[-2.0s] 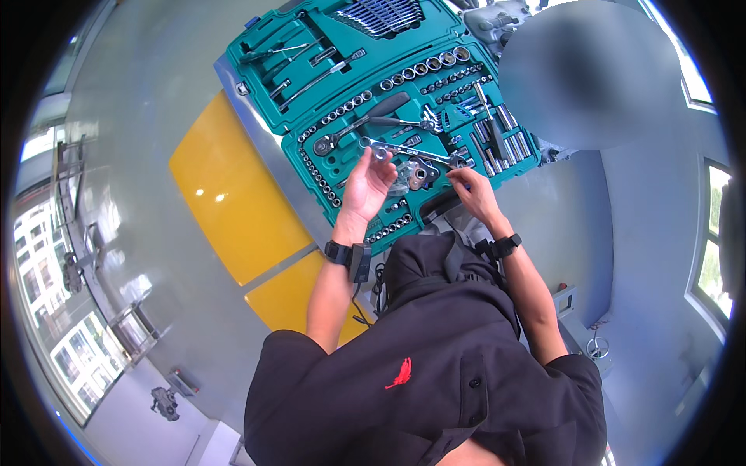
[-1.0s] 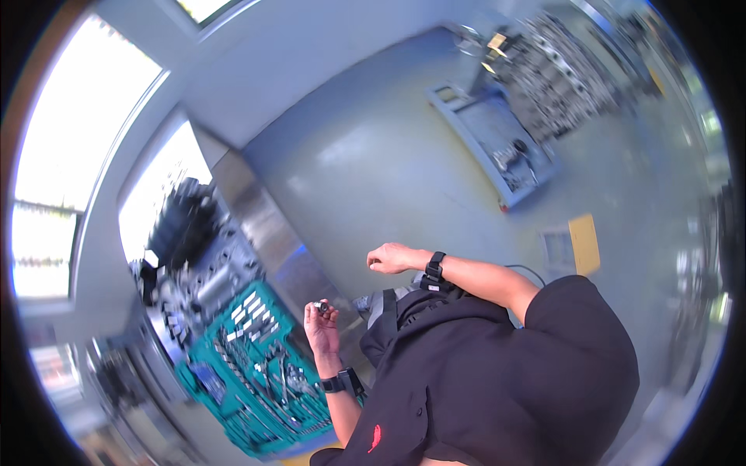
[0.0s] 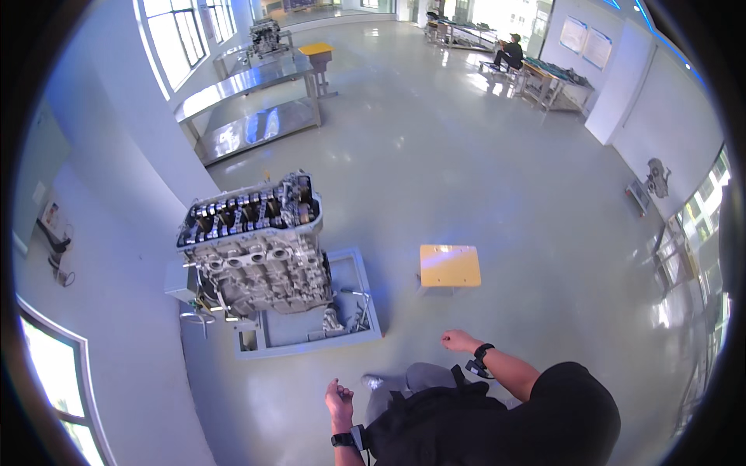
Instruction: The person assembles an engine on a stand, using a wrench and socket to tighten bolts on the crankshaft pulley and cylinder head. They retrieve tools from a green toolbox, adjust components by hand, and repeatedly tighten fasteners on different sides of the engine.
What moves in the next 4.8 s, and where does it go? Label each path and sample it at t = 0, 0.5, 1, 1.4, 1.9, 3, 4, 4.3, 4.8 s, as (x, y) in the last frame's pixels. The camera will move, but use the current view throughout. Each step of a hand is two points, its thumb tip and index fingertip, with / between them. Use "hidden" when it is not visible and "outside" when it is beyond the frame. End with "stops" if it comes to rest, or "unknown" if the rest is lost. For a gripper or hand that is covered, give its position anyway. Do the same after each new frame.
chrome socket: (342, 390) hidden hidden hidden hidden hidden (372, 303) stops
ratchet wrench with black handle: (365, 309) (365, 309) (365, 309) (365, 309) (365, 309) (364, 287) (370, 283) (367, 287) (363, 284)
left hand: (336, 384)/(338, 384) (345, 353)/(346, 354) (382, 290)/(382, 291) (384, 295)/(381, 295) (386, 314)/(383, 317) (377, 298)/(375, 299) (367, 304)/(366, 302) stops
right hand: (445, 342)/(444, 343) (401, 274)/(403, 275) (385, 250)/(386, 248) (381, 256)/(383, 252) (381, 276)/(377, 275) (373, 298)/(369, 297) (376, 294)/(372, 293) (371, 297)/(368, 296) (355, 287)/(362, 288)

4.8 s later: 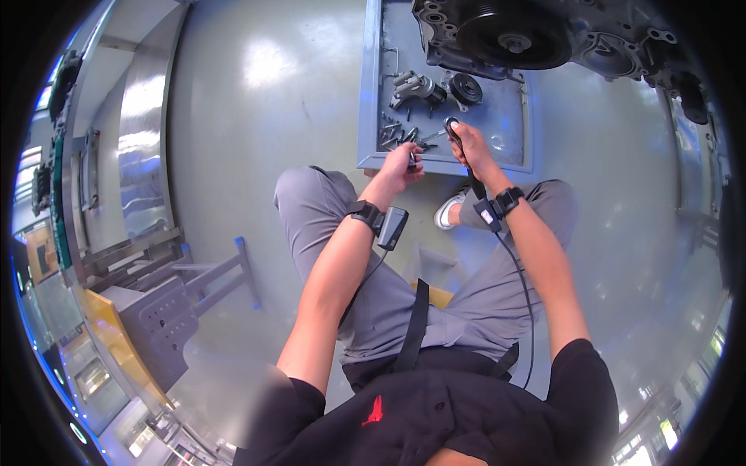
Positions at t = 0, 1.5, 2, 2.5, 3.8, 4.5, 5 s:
chrome socket: (413, 161) (442, 186) (436, 184) (449, 159) (516, 55) (512, 52) (488, 62)
ratchet wrench with black handle: (464, 154) (487, 198) (482, 197) (477, 186) (484, 81) (474, 76) (471, 74)
chrome extension bar: (432, 136) (451, 135) stops
left hand: (416, 149)/(422, 154) (449, 168)/(455, 178) (441, 170)/(439, 178) (443, 141)/(461, 145) (422, 135)/(433, 139) (425, 124)/(422, 109) (457, 85)/(446, 90)
right hand: (458, 130)/(453, 146) (455, 204)/(461, 190) (445, 201)/(452, 188) (458, 175)/(460, 168) (515, 64)/(499, 60) (486, 58)/(497, 63) (463, 59)/(464, 79)

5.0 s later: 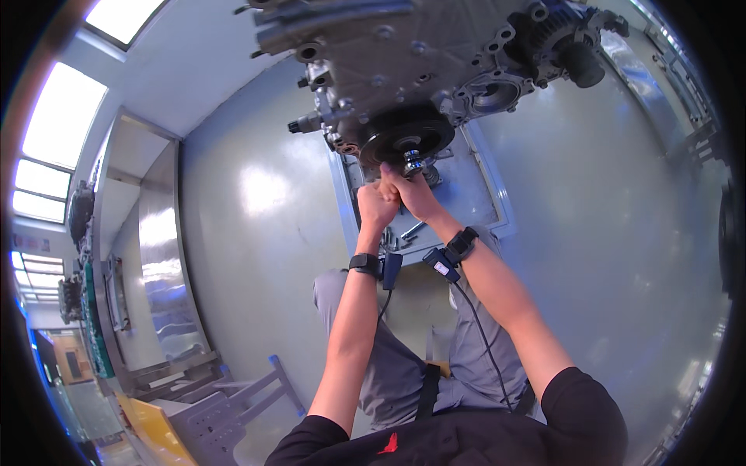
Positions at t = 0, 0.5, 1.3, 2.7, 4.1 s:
chrome socket: (411, 156) (397, 176) (402, 176) (409, 157) (402, 168)
ratchet wrench with black handle: (397, 178) (386, 193) (392, 193) (393, 177) (393, 185)
left hand: (398, 187)/(392, 194) (391, 196)/(383, 209) (396, 195)/(393, 197) (386, 189)/(378, 195) (390, 188)/(386, 199)
right hand: (385, 170)/(393, 186) (373, 180)/(369, 183) (374, 188)/(373, 192) (381, 172)/(390, 184) (384, 179)/(383, 189)

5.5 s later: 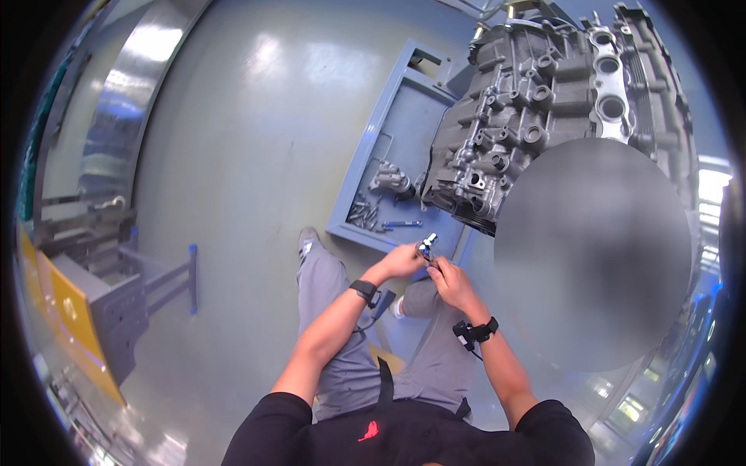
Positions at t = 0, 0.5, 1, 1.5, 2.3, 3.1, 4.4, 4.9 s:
chrome socket: (431, 239) (468, 244) (478, 236) hidden hidden hidden hidden hidden
ratchet wrench with black handle: (434, 264) (484, 279) (497, 263) (495, 255) (497, 248) (502, 250) (515, 248) (518, 249)
black crankshaft pulley: (471, 219) (471, 219) (471, 219) (471, 219) (478, 215) (484, 221) (493, 221) (498, 223)
left hand: (427, 258)/(427, 254) (462, 238)/(461, 241) (470, 235)/(474, 234) (464, 233)/(468, 233) (463, 231)/(475, 229) (478, 238)/(484, 237) (493, 240)/(507, 240) (496, 242)/(511, 241)
right hand: (436, 271)/(438, 270) (485, 287)/(490, 291) (491, 269)/(501, 271) (487, 263)/(495, 264) (491, 267)/(499, 263) (505, 276)/(508, 269) unknown

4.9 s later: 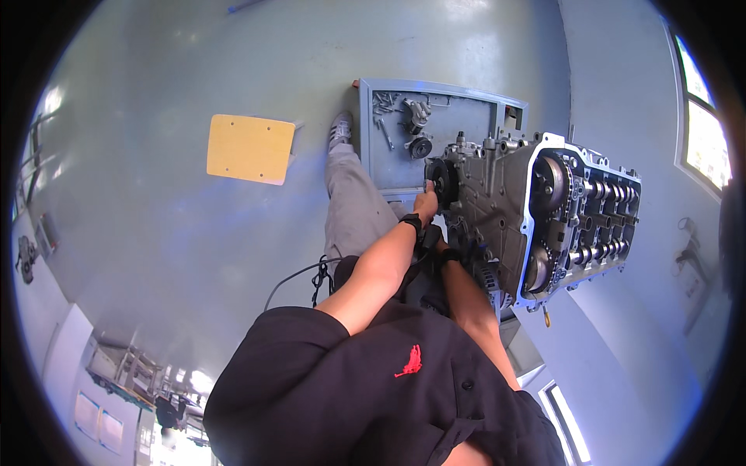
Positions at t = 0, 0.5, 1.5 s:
ratchet wrench with black handle: (431, 207) (432, 205) (421, 189)
black crankshaft pulley: (441, 184) (441, 178) (438, 158)
left hand: (430, 182)/(432, 203) (430, 177)/(431, 195) (257, 177)/(263, 181)

